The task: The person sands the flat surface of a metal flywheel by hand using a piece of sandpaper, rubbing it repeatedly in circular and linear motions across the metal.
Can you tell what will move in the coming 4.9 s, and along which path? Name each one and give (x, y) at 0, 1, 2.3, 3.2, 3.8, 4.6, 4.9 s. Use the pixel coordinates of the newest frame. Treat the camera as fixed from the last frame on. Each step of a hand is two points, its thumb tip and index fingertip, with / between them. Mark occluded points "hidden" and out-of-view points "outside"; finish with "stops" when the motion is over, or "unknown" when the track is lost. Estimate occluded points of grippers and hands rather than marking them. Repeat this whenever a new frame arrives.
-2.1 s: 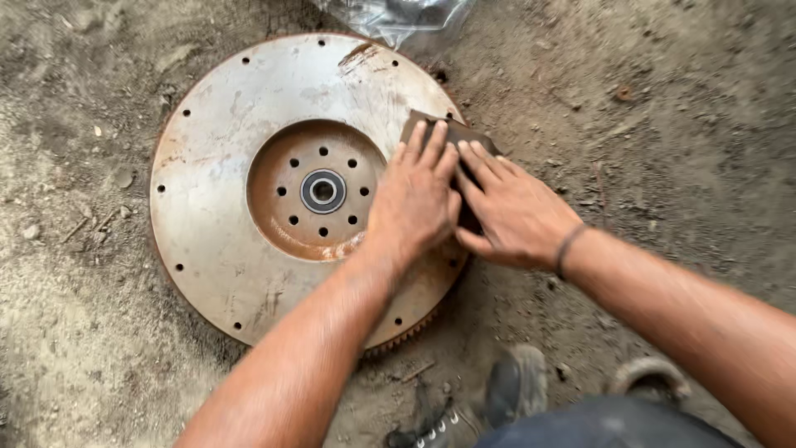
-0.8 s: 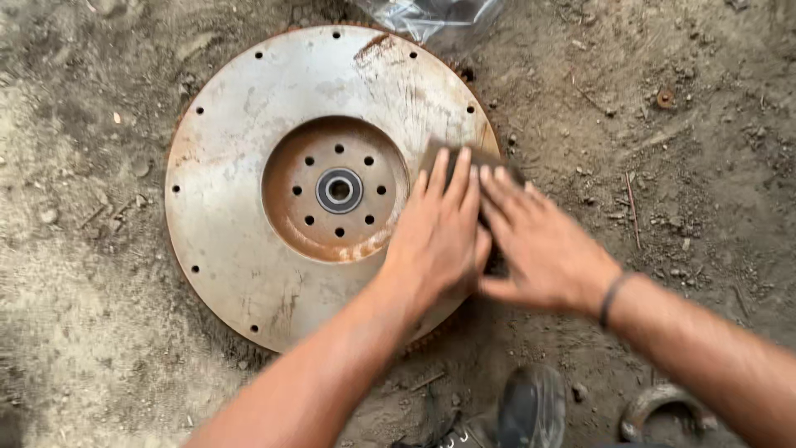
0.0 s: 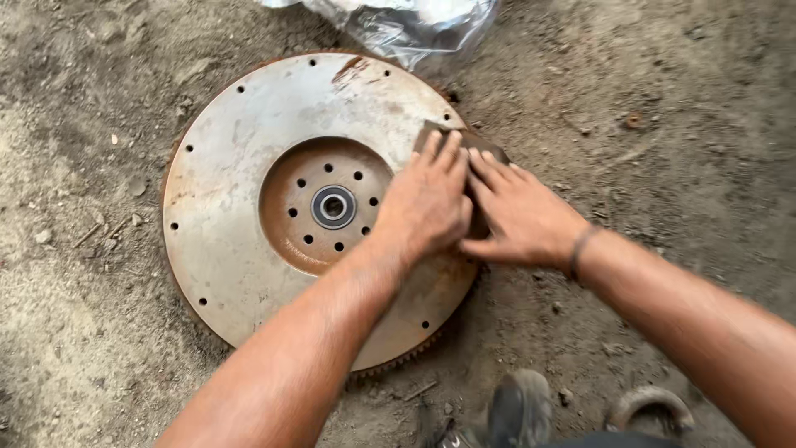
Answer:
dark brown sandpaper: (463, 169) (460, 249) (457, 162) (459, 239) (455, 162) (454, 189) (458, 194)
left hand: (462, 195)/(457, 146) (454, 274)/(447, 214) (460, 197)/(452, 130) (460, 277)/(448, 204) (458, 199)/(450, 135) (453, 231)/(450, 166) (457, 234)/(453, 174)
right hand: (457, 243)/(473, 162) (464, 332)/(469, 231) (449, 240)/(464, 151) (461, 322)/(467, 226) (445, 237)/(462, 152) (453, 276)/(466, 185) (452, 289)/(467, 198)

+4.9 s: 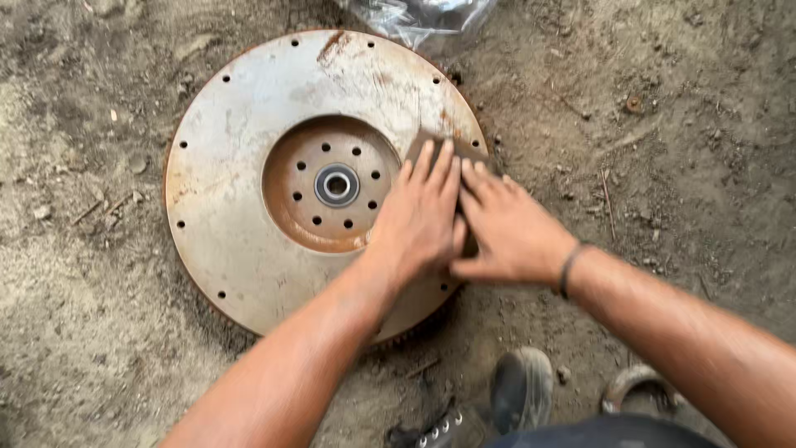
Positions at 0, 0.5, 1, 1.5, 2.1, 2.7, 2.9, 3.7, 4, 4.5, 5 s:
dark brown sandpaper: (456, 179) (457, 224) (456, 132) (453, 146) (455, 222) (450, 201) (457, 185) (456, 193) (458, 131) (453, 127) (463, 181)
left hand: (456, 218)/(452, 159) (455, 266)/(449, 200) (456, 161)/(456, 111) (453, 174)/(452, 124) (451, 257)/(446, 193) (450, 250)/(448, 184) (454, 232)/(451, 168) (455, 235)/(451, 167) (459, 160)/(452, 115) (442, 150)/(452, 109) (445, 192)/(457, 143)
right hand: (451, 272)/(466, 184) (454, 320)/(466, 220) (442, 218)/(460, 127) (445, 228)/(462, 142) (442, 314)/(460, 216) (447, 296)/(464, 199) (455, 275)/(467, 182) (453, 278)/(463, 186) (464, 194)/(468, 139) (470, 146)/(462, 134) (490, 184)/(464, 158)

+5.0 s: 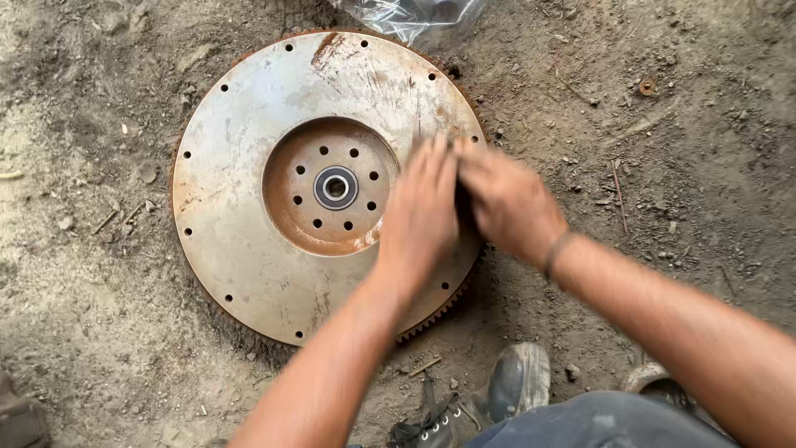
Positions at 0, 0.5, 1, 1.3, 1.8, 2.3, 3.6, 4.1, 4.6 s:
dark brown sandpaper: (456, 182) (452, 129) (451, 233) (436, 98) (453, 189) (458, 227) (447, 144) (453, 175) (446, 274)
left hand: (439, 194)/(448, 143) (439, 143)/(442, 100) (454, 266)/(438, 200) (437, 120)/(430, 68) (460, 234)/(436, 160) (454, 282)/(443, 197) (447, 195)/(437, 117) (454, 224)/(442, 143) (453, 333)/(434, 237)
right hand: (485, 184)/(458, 157) (473, 134)/(456, 116) (464, 255)/(454, 209) (446, 117)/(439, 85) (465, 219)/(454, 174) (460, 271)/(457, 202) (454, 187)/(450, 128) (462, 221)/(457, 152) (460, 329)/(447, 248)

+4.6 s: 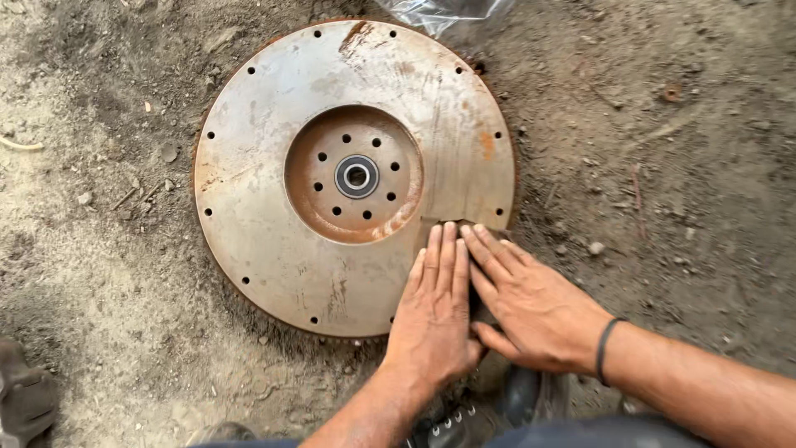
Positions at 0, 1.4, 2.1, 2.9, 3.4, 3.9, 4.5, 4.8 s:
dark brown sandpaper: (468, 266) (478, 245) (471, 249) (468, 278) (468, 137) (472, 173) (478, 218) (483, 119)
left hand: (472, 324)/(459, 228) (478, 295)/(469, 204) (469, 305)/(463, 220) (469, 333)/(455, 239) (463, 178)/(459, 106) (470, 215)/(461, 144) (472, 283)/(468, 192) (482, 165)/(477, 94)
right hand: (479, 321)/(470, 241) (480, 295)/(480, 220) (479, 303)/(478, 228) (478, 331)/(471, 250) (478, 180)/(469, 115) (482, 223)/(479, 155) (482, 280)/(477, 203) (487, 164)/(484, 110)

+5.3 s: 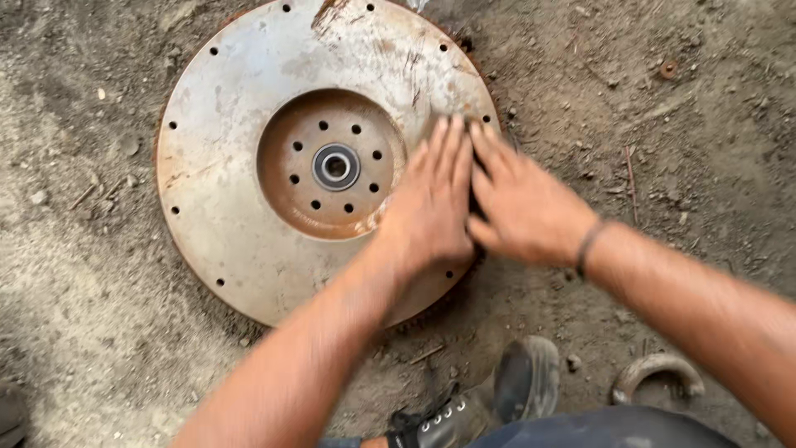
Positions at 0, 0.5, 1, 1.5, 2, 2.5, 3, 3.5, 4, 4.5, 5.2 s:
dark brown sandpaper: (470, 164) (470, 245) (469, 95) (461, 190) (468, 250) (466, 108) (465, 128) (469, 252) (444, 92) (461, 132) (446, 261)
left hand: (462, 221)/(459, 131) (470, 309)/(463, 209) (466, 153)/(465, 68) (453, 248)/(448, 160) (464, 323)/(451, 223) (467, 169)/(462, 81) (464, 189)/(453, 98) (470, 321)/(459, 212) (442, 135)/(440, 46) (454, 191)/(448, 103) (472, 325)/(434, 232)
right hand: (469, 214)/(474, 141) (471, 304)/(469, 217) (469, 151)/(472, 82) (463, 242)/(466, 165) (469, 311)/(473, 226) (468, 167)/(476, 103) (468, 172)/(471, 108) (471, 314)/(469, 223) (448, 139)/(445, 77) (467, 186)/(467, 112) (449, 297)/(445, 255)

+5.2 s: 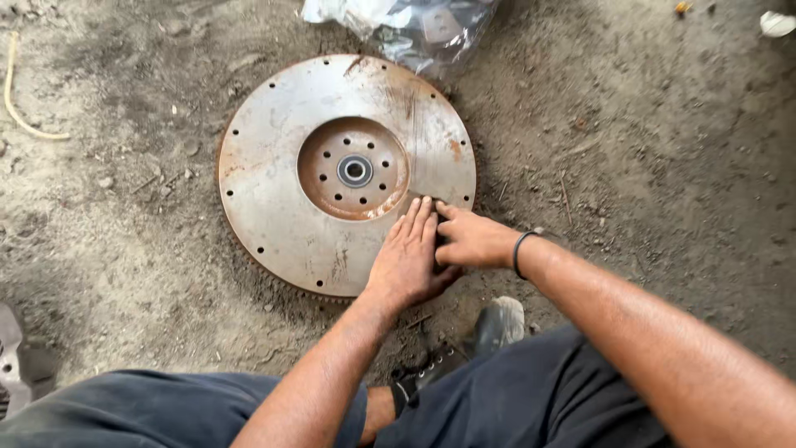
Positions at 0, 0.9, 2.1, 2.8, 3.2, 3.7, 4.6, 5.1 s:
dark brown sandpaper: (437, 229) (440, 220) (426, 194) (455, 131) (448, 191) (445, 139) (440, 173) (443, 165)
left hand: (456, 270)/(429, 206) (442, 254)/(429, 207) (416, 202)/(416, 191) (377, 167)/(367, 167) (376, 167)/(366, 176) (379, 171)/(371, 181) (418, 168)/(416, 157) (427, 145)/(417, 146)
right hand: (438, 256)/(434, 233) (483, 161)/(478, 135) (427, 170)/(439, 175) (434, 106)/(444, 105) (418, 174)/(427, 172) (417, 125)/(425, 119) (422, 147)/(430, 146) (434, 146)/(435, 137)

